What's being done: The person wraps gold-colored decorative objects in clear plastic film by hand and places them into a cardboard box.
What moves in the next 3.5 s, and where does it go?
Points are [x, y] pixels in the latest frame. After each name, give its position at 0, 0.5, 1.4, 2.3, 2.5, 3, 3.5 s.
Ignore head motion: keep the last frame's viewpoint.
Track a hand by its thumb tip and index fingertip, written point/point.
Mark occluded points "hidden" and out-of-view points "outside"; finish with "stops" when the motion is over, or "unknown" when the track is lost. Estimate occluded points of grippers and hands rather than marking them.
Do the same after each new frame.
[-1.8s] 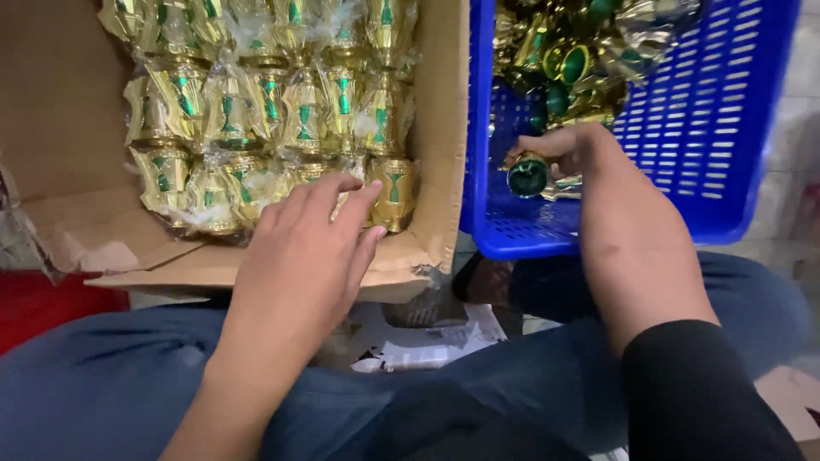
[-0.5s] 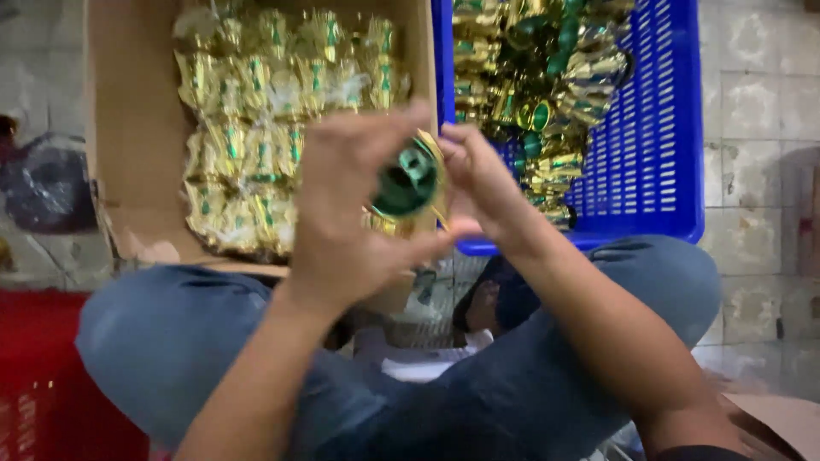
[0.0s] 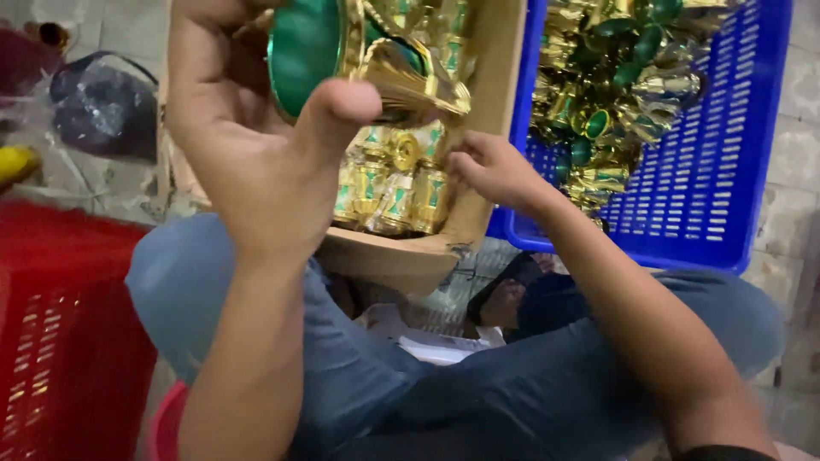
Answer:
gold trophy cup with green inlay: [365, 61] [258, 120] [535, 208] [526, 184] [519, 187] [490, 204] [497, 207]
round gold lid: hidden hidden [579, 244] [596, 286] [597, 284] [573, 290] [559, 166]
left hand: [360, 111]/[287, 19] [226, 85]/[216, 45] [532, 237]/[583, 121] [537, 227]/[498, 143] [530, 236]/[503, 148] [495, 244]/[473, 171] [501, 242]/[478, 186]
right hand: [456, 160]/[452, 169] [400, 145]/[382, 125] [517, 264]/[500, 194] [561, 239]/[536, 249] [547, 244]/[522, 248] [525, 275]/[473, 241] [549, 190]/[503, 139]

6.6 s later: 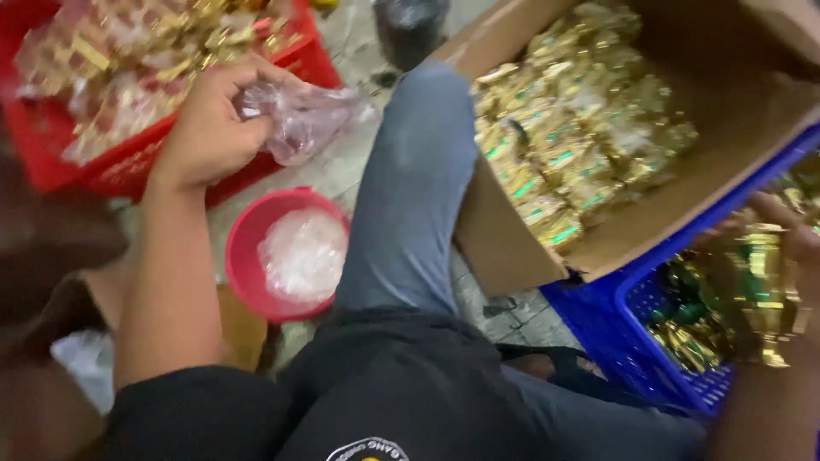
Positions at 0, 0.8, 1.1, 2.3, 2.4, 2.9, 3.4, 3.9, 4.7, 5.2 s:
gold trophy cup with green inlay: [761, 284] [753, 266] [685, 276] [653, 271] [654, 278] [810, 220] [675, 203] [607, 213] [680, 219] [639, 213]
round gold lid: hidden hidden hidden hidden hidden outside [686, 202] hidden hidden hidden
clear plastic bag: [305, 115] [779, 167] [700, 189] [656, 174] [655, 168] [646, 187] [695, 180] [659, 203] [718, 207] [697, 228]
left hand: [281, 121]/[304, 95] [725, 129]/[747, 82] [703, 186]/[710, 145] [611, 154]/[690, 153] [604, 141]/[685, 140] [610, 179]/[683, 155] [664, 184]/[759, 169] [708, 160]/outside [676, 228]/[706, 208] [661, 213]/[660, 202]
right hand: [776, 244]/[750, 196] [769, 205]/[745, 213] [667, 227]/[695, 228] [633, 237]/[650, 193] [639, 246]/[654, 205] outside [666, 198]/[684, 183] [610, 232]/[608, 199] [716, 207]/[708, 198] outside

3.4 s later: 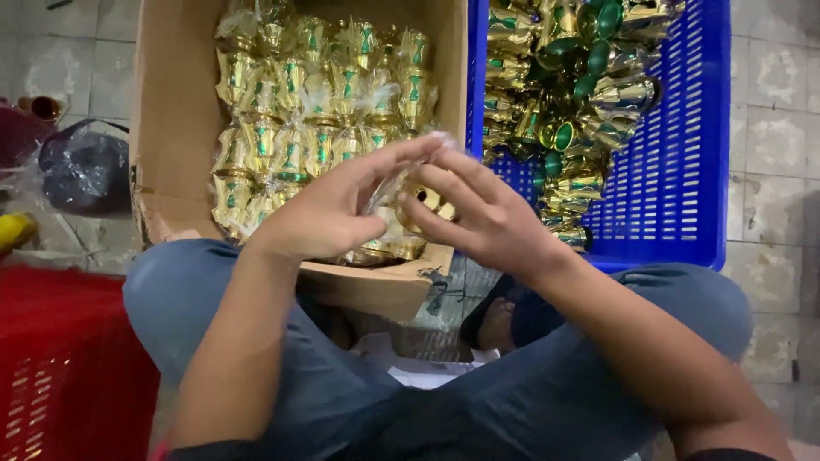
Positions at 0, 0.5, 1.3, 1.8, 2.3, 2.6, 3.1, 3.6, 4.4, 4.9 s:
gold trophy cup with green inlay: [420, 211] [398, 236] [441, 212] [418, 215] [437, 247] [437, 234] [434, 246] [435, 196] [428, 192] [437, 219]
clear plastic bag: [410, 186] [412, 217] [456, 175] [469, 184] [492, 211] [492, 197] [493, 203] [471, 127] [438, 150] [425, 198]
left hand: [391, 218]/[440, 140] [398, 167]/[443, 86] [447, 218]/[456, 167] [428, 208]/[428, 181] [450, 241]/[442, 208] [447, 230]/[450, 199] [444, 243]/[433, 229] [425, 185]/[405, 148] [337, 103]/[375, 100] [375, 136]/[401, 162]
right hand: [413, 206]/[406, 197] [417, 245]/[387, 226] [447, 195]/[439, 182] [600, 66]/[606, 70] [505, 110]/[511, 96] [498, 135]/[502, 133] [521, 95]/[523, 99] [587, 65]/[589, 77] [516, 115]/[458, 105] [443, 157]/[456, 173]

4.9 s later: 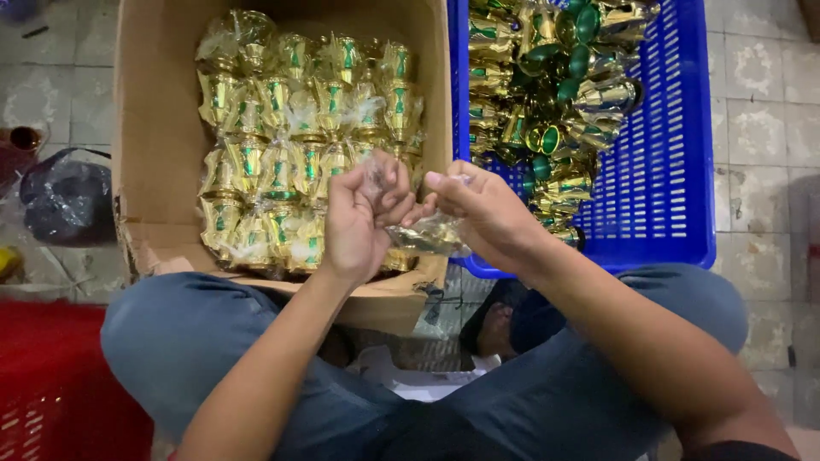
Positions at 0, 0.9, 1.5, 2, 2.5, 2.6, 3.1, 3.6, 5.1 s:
gold trophy cup with green inlay: [429, 236] [423, 228] [410, 235] [421, 226] [415, 226] [419, 226] [425, 216] [413, 215] [415, 203]
clear plastic bag: [416, 215] [425, 212] [410, 218] [436, 205] [413, 204] [416, 206] [424, 197] [421, 200] [412, 191]
left hand: [363, 158]/[390, 182] [440, 218]/[442, 164] [412, 183]/[397, 199] [441, 210]/[416, 223] [397, 189]/[372, 203] [401, 189]/[380, 204] [428, 197]/[406, 209] [428, 201]/[407, 207] [378, 167]/[371, 179]
right hand: [431, 174]/[446, 188] [430, 178]/[411, 172] [417, 212]/[409, 190] [456, 154]/[446, 158] [410, 207]/[411, 176] [418, 201]/[409, 180] [426, 198]/[421, 197] [430, 198]/[430, 183] [440, 202]/[466, 215]

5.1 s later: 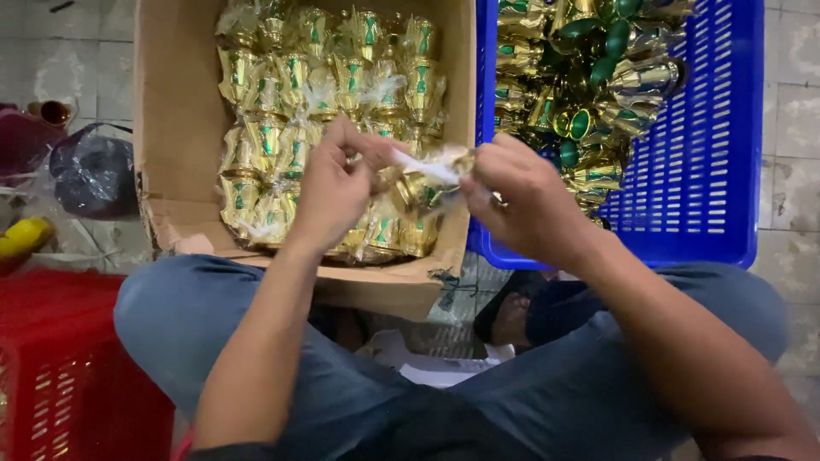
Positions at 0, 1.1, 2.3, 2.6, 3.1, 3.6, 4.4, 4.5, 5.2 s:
gold trophy cup with green inlay: [433, 186] [450, 202] [328, 132] [335, 54] outside outside hidden hidden hidden
clear plastic bag: [430, 173] [446, 196] [334, 119] [330, 39] outside [292, 2] hidden hidden hidden
left hand: [397, 147]/[388, 159] [416, 166]/[410, 181] [362, 173]/[346, 134] [351, 187]/[309, 100] [274, 121]/[262, 82] [261, 114]/[277, 101] [418, 200]/[417, 156] [439, 215]/[444, 173] [443, 287]/[451, 241]
right hand: [460, 185]/[487, 201] [421, 237]/[430, 152] [339, 79]/[337, 77] outside outside [279, 12]/outside outside outside [636, 65]/[636, 56]

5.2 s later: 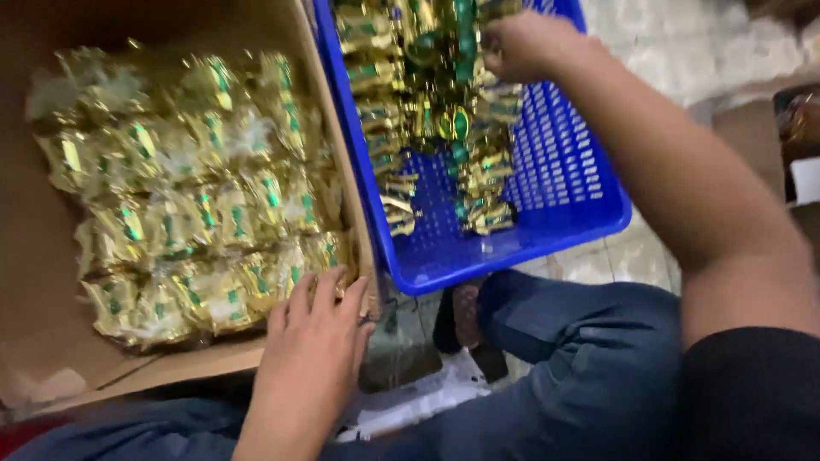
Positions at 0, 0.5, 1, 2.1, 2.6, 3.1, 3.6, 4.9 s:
gold trophy cup with green inlay: [395, 190] [395, 190] [407, 178] [426, 168] [372, 257] [373, 257] [379, 281] [334, 278]
round gold lid: hidden hidden hidden [413, 67] [466, 123] [481, 229] [497, 298] hidden
left hand: [365, 331]/[360, 281] [379, 361]/[359, 296] [364, 354]/[340, 289] [388, 303]/[339, 240] [423, 296]/[355, 208] [388, 279]/[355, 205] [349, 287]/[365, 233] [327, 301]/[302, 244]
right hand: [486, 61]/[484, 51] [430, 181]/[433, 176] [417, 172]/[418, 170] [427, 99]/[445, 131] [478, 148]/[461, 153] [481, 221]/[439, 226] [428, 311]/[406, 301] [372, 227]/[355, 193]

